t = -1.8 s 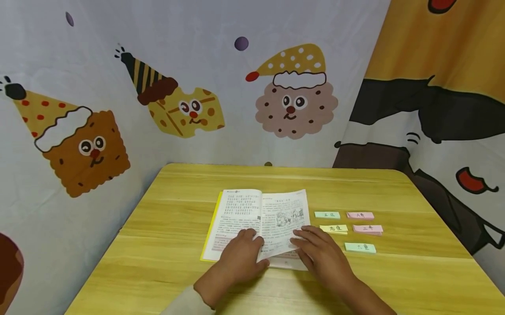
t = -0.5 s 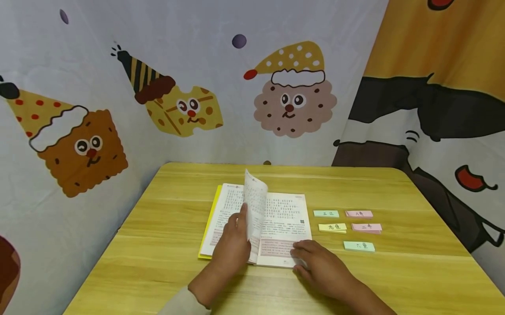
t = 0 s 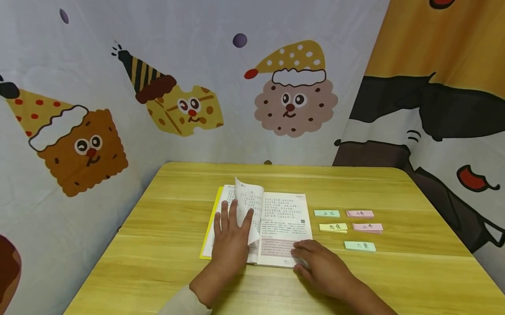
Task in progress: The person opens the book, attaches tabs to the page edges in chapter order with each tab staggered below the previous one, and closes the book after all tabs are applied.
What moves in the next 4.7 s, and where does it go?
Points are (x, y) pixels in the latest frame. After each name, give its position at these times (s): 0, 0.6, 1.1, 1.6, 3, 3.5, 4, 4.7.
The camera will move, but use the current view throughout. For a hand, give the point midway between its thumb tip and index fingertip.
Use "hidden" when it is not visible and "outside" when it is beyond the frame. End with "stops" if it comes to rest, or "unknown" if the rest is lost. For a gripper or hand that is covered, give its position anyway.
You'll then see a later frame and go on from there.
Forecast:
left hand: (247, 226) (259, 246) (264, 256) stops
right hand: (295, 261) (294, 261) (295, 261) (301, 257) (349, 228) (357, 226) stops

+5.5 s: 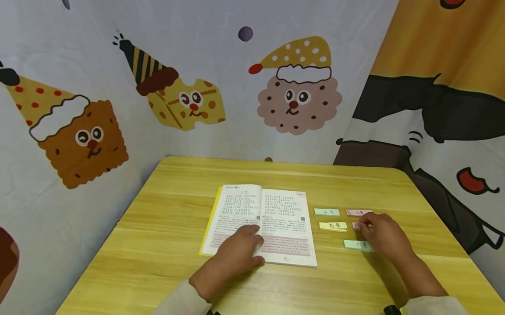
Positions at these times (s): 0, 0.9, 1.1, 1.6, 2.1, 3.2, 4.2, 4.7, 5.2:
pink labeled sticky tab: (364, 225) (347, 213) (341, 210) (327, 205) (321, 203) (310, 199) stops
right hand: (360, 226) (338, 213) (333, 211) (322, 207) (315, 204) (306, 199) stops

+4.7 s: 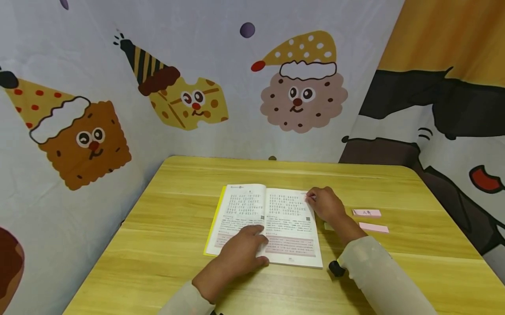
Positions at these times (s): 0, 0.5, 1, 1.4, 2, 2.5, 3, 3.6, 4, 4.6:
pink labeled sticky tab: (312, 198) (315, 200) (323, 204) stops
left hand: (269, 254) (269, 254) (269, 254) (269, 256) (269, 255) (270, 256) (270, 254) (269, 240) (263, 222) (257, 222)
right hand: (309, 198) (308, 200) (308, 229) (307, 264) (310, 265) (313, 256) (309, 244) (314, 260) stops

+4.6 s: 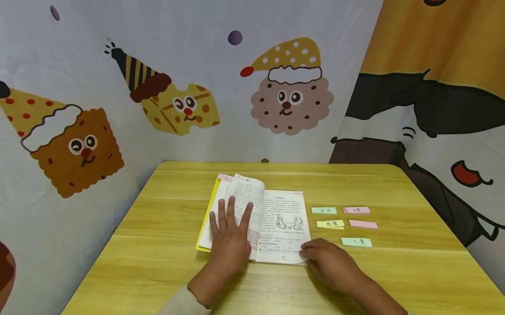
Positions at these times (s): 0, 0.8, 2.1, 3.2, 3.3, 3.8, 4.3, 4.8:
left hand: (249, 223) (255, 243) (265, 251) (260, 230) (256, 224) (245, 220) (251, 234) (256, 246)
right hand: (306, 262) (307, 261) (302, 245) (297, 255) (298, 259) stops

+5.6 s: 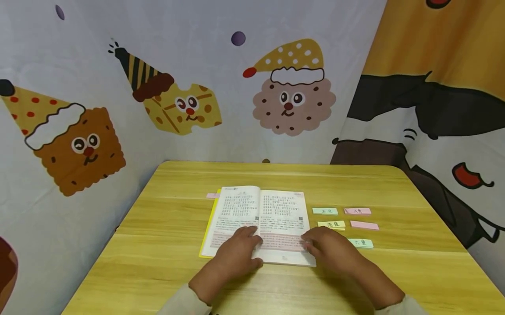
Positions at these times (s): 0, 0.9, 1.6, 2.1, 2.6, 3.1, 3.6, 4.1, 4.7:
green labeled sticky tab: (325, 211) (321, 210) (320, 210) (320, 210) (320, 210) (320, 210) (321, 210) (317, 203) (310, 202)
right hand: (305, 244) (322, 213) (322, 210) (322, 211) (322, 210) (322, 212) (321, 213) (314, 204) (307, 202)

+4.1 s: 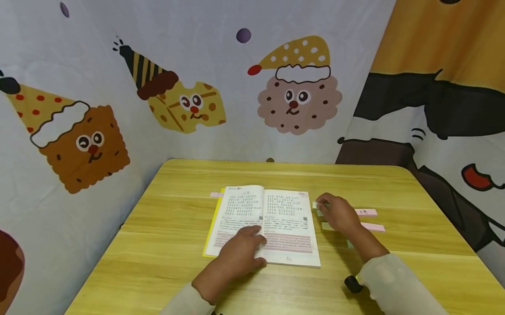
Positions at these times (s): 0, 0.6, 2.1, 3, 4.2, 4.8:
green labeled sticky tab: (322, 204) (315, 202) (311, 202) (312, 203) (317, 202) (317, 202)
right hand: (319, 204) (312, 203) (307, 203) (306, 206) (308, 264) (304, 248)

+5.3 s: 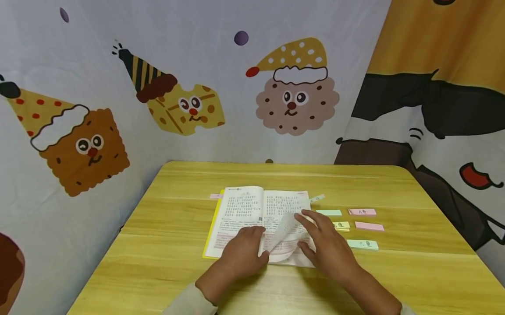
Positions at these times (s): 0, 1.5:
right hand: (299, 233) (307, 259)

